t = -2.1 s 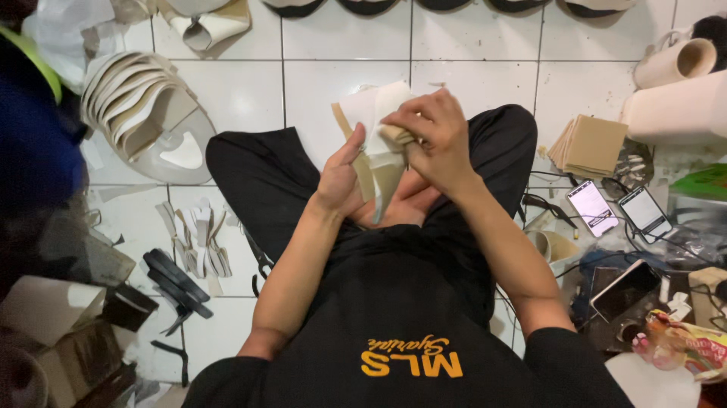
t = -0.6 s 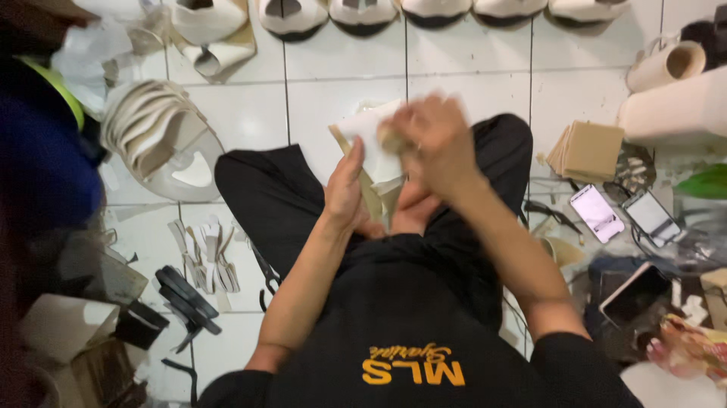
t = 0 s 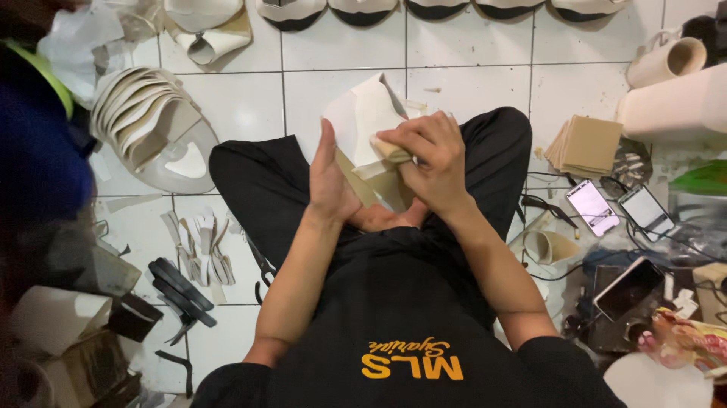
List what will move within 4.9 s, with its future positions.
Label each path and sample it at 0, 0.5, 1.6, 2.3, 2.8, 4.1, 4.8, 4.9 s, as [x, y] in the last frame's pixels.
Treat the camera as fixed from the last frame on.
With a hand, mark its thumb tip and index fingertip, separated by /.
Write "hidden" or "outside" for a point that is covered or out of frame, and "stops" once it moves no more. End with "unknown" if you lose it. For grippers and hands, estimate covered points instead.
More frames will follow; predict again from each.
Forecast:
rolled tan sponge applicator: [390, 148] [414, 130] [418, 130] [429, 108] [430, 120] [439, 122] [431, 119] [444, 118]
left hand: [328, 124]/[385, 115] [327, 128]/[376, 118] [331, 131]/[375, 121] [341, 134]/[382, 126] [325, 127]/[366, 114] [329, 136]/[373, 121] [337, 139]/[378, 124] [328, 135]/[367, 120]
right hand: [390, 152]/[382, 145] [406, 131]/[405, 122] [402, 130]/[411, 124] [420, 109]/[419, 99] [418, 121]/[424, 112] [423, 120]/[451, 132] [419, 124]/[431, 119] [425, 121]/[444, 110]

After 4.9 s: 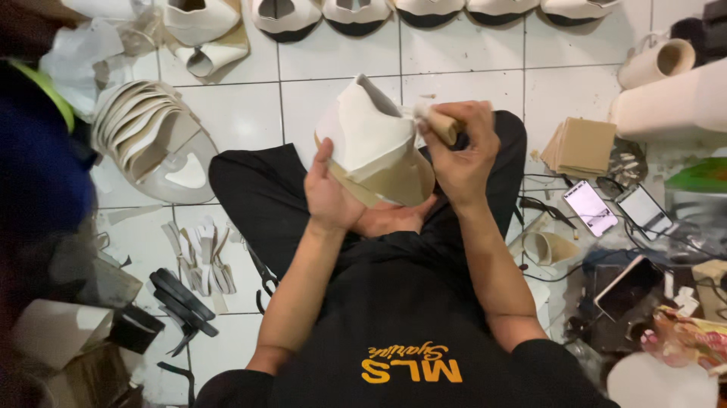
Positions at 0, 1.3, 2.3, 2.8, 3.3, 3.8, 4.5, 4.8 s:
white and tan shoe upper: [370, 142] [347, 138] outside outside outside stops
rolled tan sponge applicator: [438, 124] [386, 103] outside outside [408, 113] [420, 124] [392, 127] [388, 125]
white and tan shoe upper: [168, 153] [168, 153] [168, 153] [168, 153] [168, 153] [157, 155] [160, 127] [251, 102]
left hand: [325, 142]/[364, 127] [356, 157]/[355, 134] [295, 158]/[309, 182] [285, 151]/[291, 175] [142, 141]/[154, 151] [107, 189]/[124, 174] [120, 139]/[115, 108] [229, 122]/[231, 73]
right hand: [419, 126]/[438, 115] [374, 117]/[379, 103] outside outside [407, 117]/[411, 108] [417, 129]/[418, 121] [399, 139]/[390, 130] [398, 126]/[391, 130]

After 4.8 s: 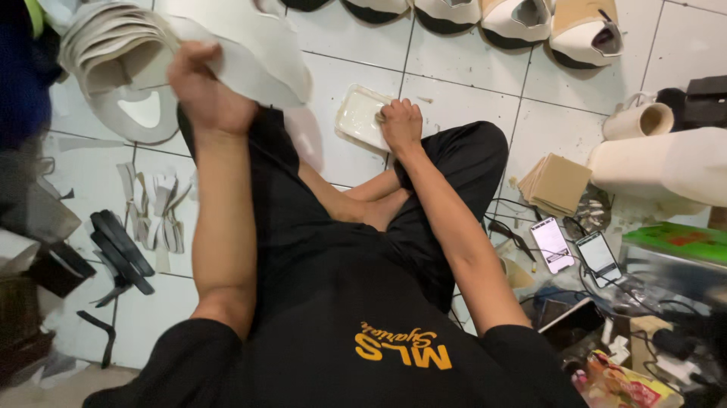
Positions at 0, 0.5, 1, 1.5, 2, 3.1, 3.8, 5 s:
rolled tan sponge applicator: [382, 117] [376, 128] [381, 135] [379, 133] [397, 94] [340, 102] [356, 78] [343, 111]
white and tan shoe upper: [244, 48] [266, 49] [283, 71] [256, 48] [287, 64] [303, 77] stops
left hand: [213, 56]/[227, 5] [221, 39]/[265, 12] [237, 62]/[268, 39] [268, 70]/[258, 45] [293, 85]/[287, 58] [325, 99]/[323, 73] [328, 115]/[323, 87] [308, 76]/[345, 76]
right hand: [391, 120]/[384, 123] [374, 142]/[381, 134] [377, 148]/[384, 141] [376, 143]/[383, 139] [388, 104]/[395, 90] [342, 115]/[341, 104] [354, 86]/[346, 76] [348, 116]/[339, 109]

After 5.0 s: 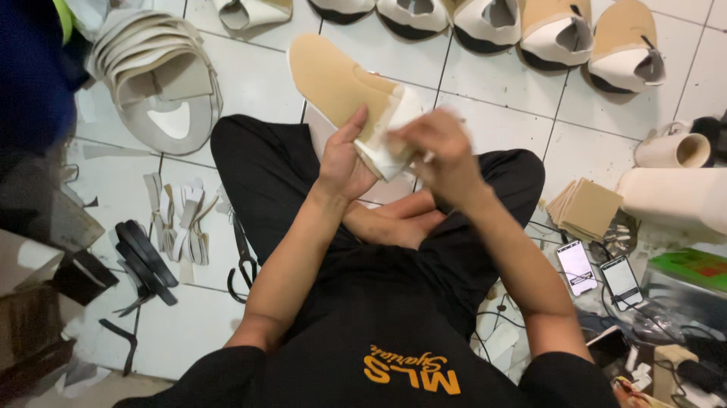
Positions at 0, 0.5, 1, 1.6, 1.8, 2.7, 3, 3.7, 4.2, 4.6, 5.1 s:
rolled tan sponge applicator: [400, 145] [445, 109] [416, 138] [395, 168] [449, 113] [425, 127] [440, 119] [453, 107] [423, 128] [414, 129] [430, 137]
white and tan shoe upper: [354, 104] [366, 107] [363, 105] [356, 100] [375, 108] [370, 105] [375, 107] [376, 110] [353, 115] [357, 114] [361, 108]
left hand: [359, 103]/[396, 104] [375, 132]/[389, 102] [367, 108]/[395, 104] [361, 116]/[382, 104] [374, 135]/[386, 112] [382, 136]/[385, 116] [390, 143]/[394, 120] [372, 135]/[384, 118] [340, 142]/[356, 113] [363, 150]/[365, 119] [378, 147]/[379, 103]
right hand: [404, 150]/[397, 144] [453, 100]/[436, 99] [415, 137]/[407, 135] [397, 159]/[391, 167] [447, 106]/[438, 108] [432, 120]/[422, 123] [448, 116]/[435, 117] [454, 105]/[445, 105] [423, 138]/[422, 128] [414, 136]/[420, 133] [426, 148]/[431, 135]

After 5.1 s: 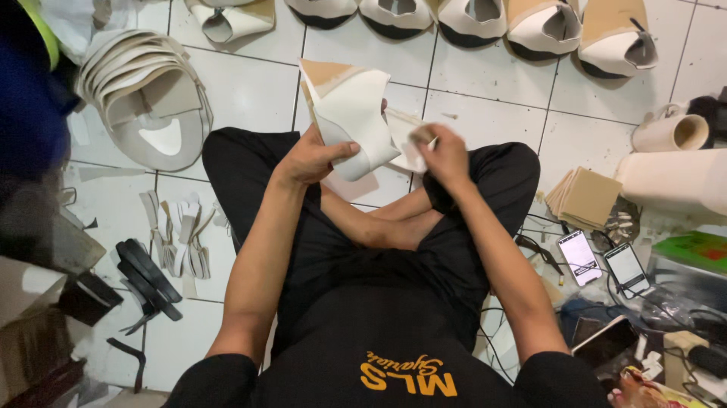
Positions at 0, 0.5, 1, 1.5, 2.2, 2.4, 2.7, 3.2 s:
rolled tan sponge applicator: [421, 136] [414, 101] [400, 151] [404, 139] [409, 117] [406, 124] [424, 128] [434, 126]
white and tan shoe upper: [346, 113] [366, 119] [352, 111] [350, 118] [350, 114] [343, 113] [352, 116] [361, 129]
left hand: [366, 152]/[365, 108] [378, 169]/[388, 145] [372, 149]/[368, 118] [374, 146]/[366, 121] [391, 164]/[401, 141] [387, 160]/[393, 137] [388, 158]/[390, 130] [378, 155]/[370, 126]
right hand: [417, 148]/[422, 135] [413, 114]/[408, 100] [406, 145]/[396, 149] [398, 145]/[403, 134] [401, 122]/[408, 116] [402, 134]/[413, 124] [419, 130]/[425, 131] [428, 131]/[428, 120]

